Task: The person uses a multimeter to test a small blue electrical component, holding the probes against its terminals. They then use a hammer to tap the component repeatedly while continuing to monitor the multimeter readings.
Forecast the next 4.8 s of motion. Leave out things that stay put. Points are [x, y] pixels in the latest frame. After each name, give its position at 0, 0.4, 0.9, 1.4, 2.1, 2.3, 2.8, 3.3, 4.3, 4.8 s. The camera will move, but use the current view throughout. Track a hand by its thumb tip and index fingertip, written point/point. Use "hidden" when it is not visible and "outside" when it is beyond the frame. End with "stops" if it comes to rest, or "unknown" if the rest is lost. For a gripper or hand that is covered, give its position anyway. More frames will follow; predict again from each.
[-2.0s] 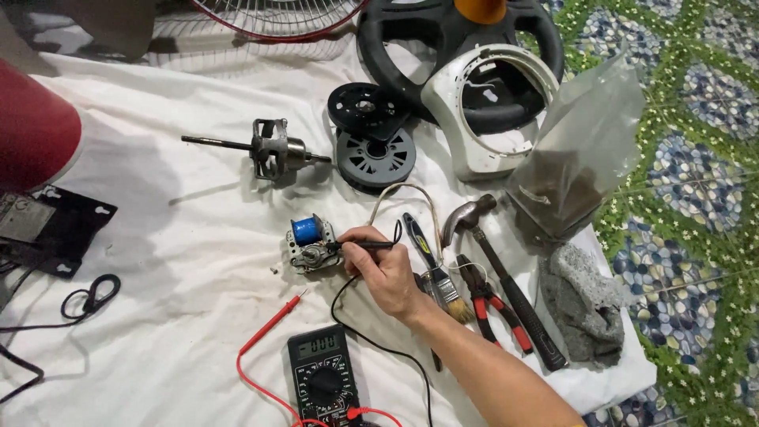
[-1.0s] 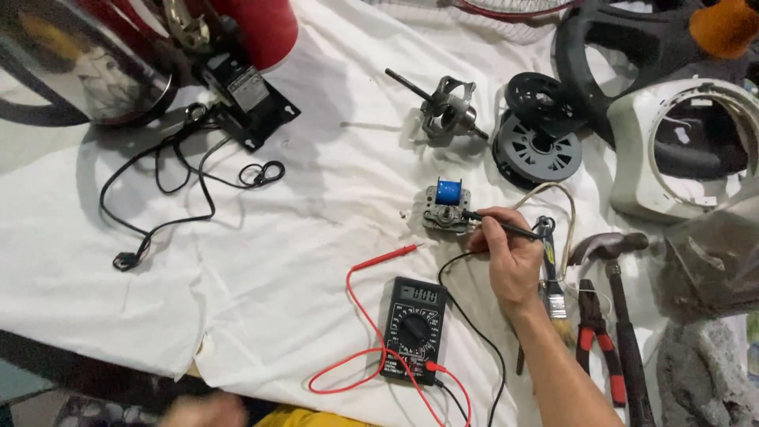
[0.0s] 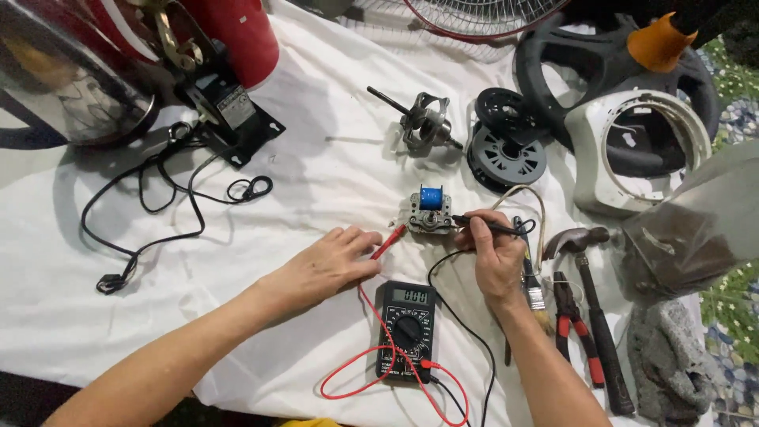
red multimeter probe: [387, 243] [358, 222] [375, 180] [382, 186] [380, 185] [378, 186] [380, 195] stops
black multimeter probe: [489, 225] [493, 225] [493, 219] [478, 218] [474, 222] [474, 223] [477, 222] [479, 223] stops
left hand: [374, 276]/[369, 272] [367, 263]/[375, 266] [366, 182]/[358, 165] [363, 170]/[371, 171] [372, 173]/[384, 176] [373, 176]/[384, 179] [390, 191]/[394, 187] [394, 199]/[393, 192] stops
right hand: [475, 217]/[465, 217] [476, 218]/[466, 218] [477, 212]/[473, 210] [468, 209]/[460, 209] [460, 213]/[453, 210] [460, 213]/[453, 210] [463, 214]/[459, 209] stops

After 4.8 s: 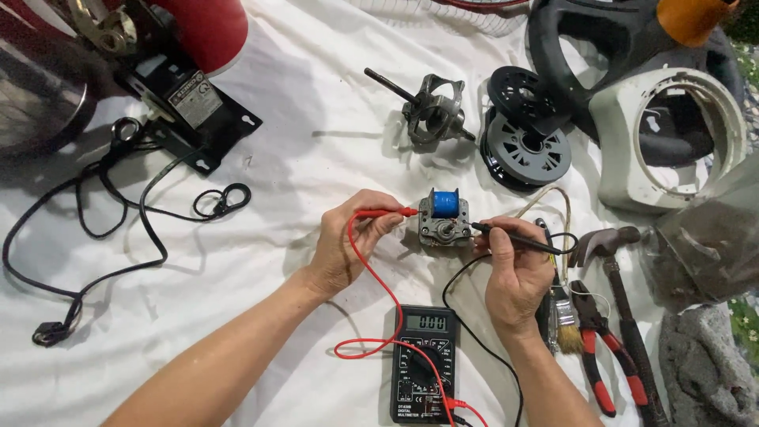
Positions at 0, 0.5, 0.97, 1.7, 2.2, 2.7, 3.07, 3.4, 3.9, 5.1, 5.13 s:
black multimeter probe: [517, 240] [516, 239] [517, 239] [516, 240] [515, 239] [518, 239] [524, 240] [523, 240] [515, 246] [516, 255] [514, 256]
right hand: [497, 228]/[495, 224] [496, 228]/[495, 224] [497, 227]/[495, 224] [495, 228]/[494, 224] [496, 227]/[494, 224] [499, 227]/[497, 225] [509, 228]/[502, 230] [506, 228]/[501, 231] [499, 232]/[495, 235] [497, 238]/[493, 242] [493, 239]/[491, 243]

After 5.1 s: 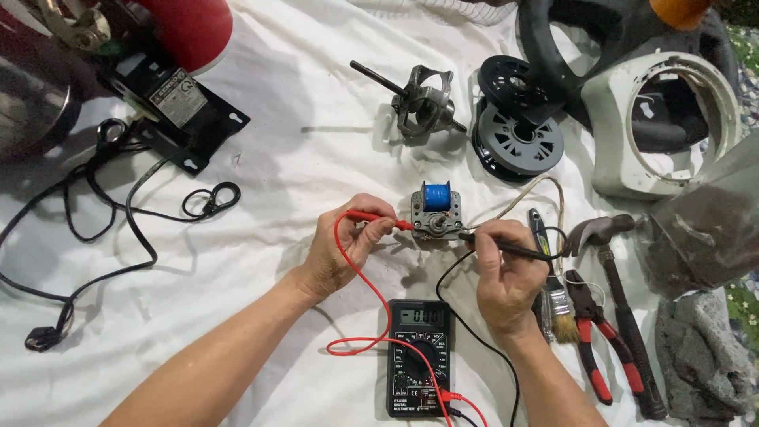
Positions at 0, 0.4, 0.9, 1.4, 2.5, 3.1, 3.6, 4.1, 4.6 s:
black multimeter probe: [506, 247] [475, 253] [472, 254] [498, 245] [491, 251] [506, 241] stops
right hand: [486, 231]/[483, 234] [448, 242]/[453, 240] [445, 242]/[450, 242] [473, 229]/[474, 234] [464, 236]/[466, 241] [485, 225]/[486, 230] stops

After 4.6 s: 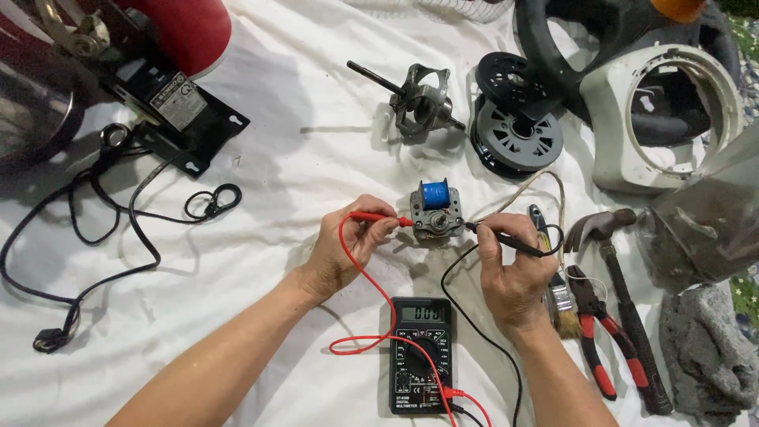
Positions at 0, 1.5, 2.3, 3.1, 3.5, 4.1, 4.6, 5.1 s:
red multimeter probe: [382, 218] [396, 233] [386, 224] stops
black multimeter probe: [505, 238] [483, 252] [491, 249] [500, 242] [499, 242] [498, 240] [499, 244] [494, 246]
left hand: [397, 219]/[395, 216] [414, 238]/[416, 232] [401, 229]/[404, 224] [401, 224]/[405, 219] [404, 223]/[409, 214] [409, 222]/[415, 212] [406, 222]/[412, 217] [405, 225]/[410, 222]
right hand: [485, 222]/[485, 227] [462, 238]/[462, 243] [467, 236]/[468, 240] [478, 227]/[474, 231] [477, 228]/[474, 230] [475, 229]/[474, 228] [476, 230]/[473, 233] [471, 234]/[468, 238]

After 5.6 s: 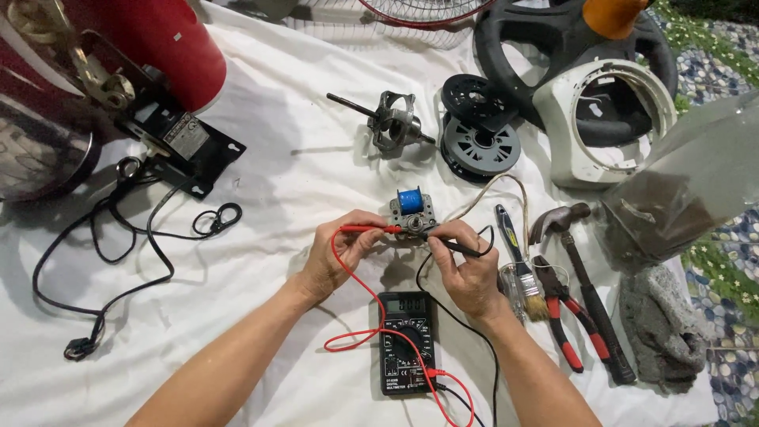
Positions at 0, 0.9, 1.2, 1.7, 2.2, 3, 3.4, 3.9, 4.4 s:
black multimeter probe: [449, 244] [446, 246] [447, 246] [450, 245] [451, 244] [461, 240] [465, 236] [447, 244] [457, 242]
right hand: [431, 236]/[429, 237] [426, 238]/[424, 238] [427, 239]/[425, 239] [430, 238]/[428, 239] [433, 238]/[430, 238] [442, 233]/[439, 235] [448, 227]/[444, 230] [429, 237]/[425, 238] [438, 234]/[435, 236]

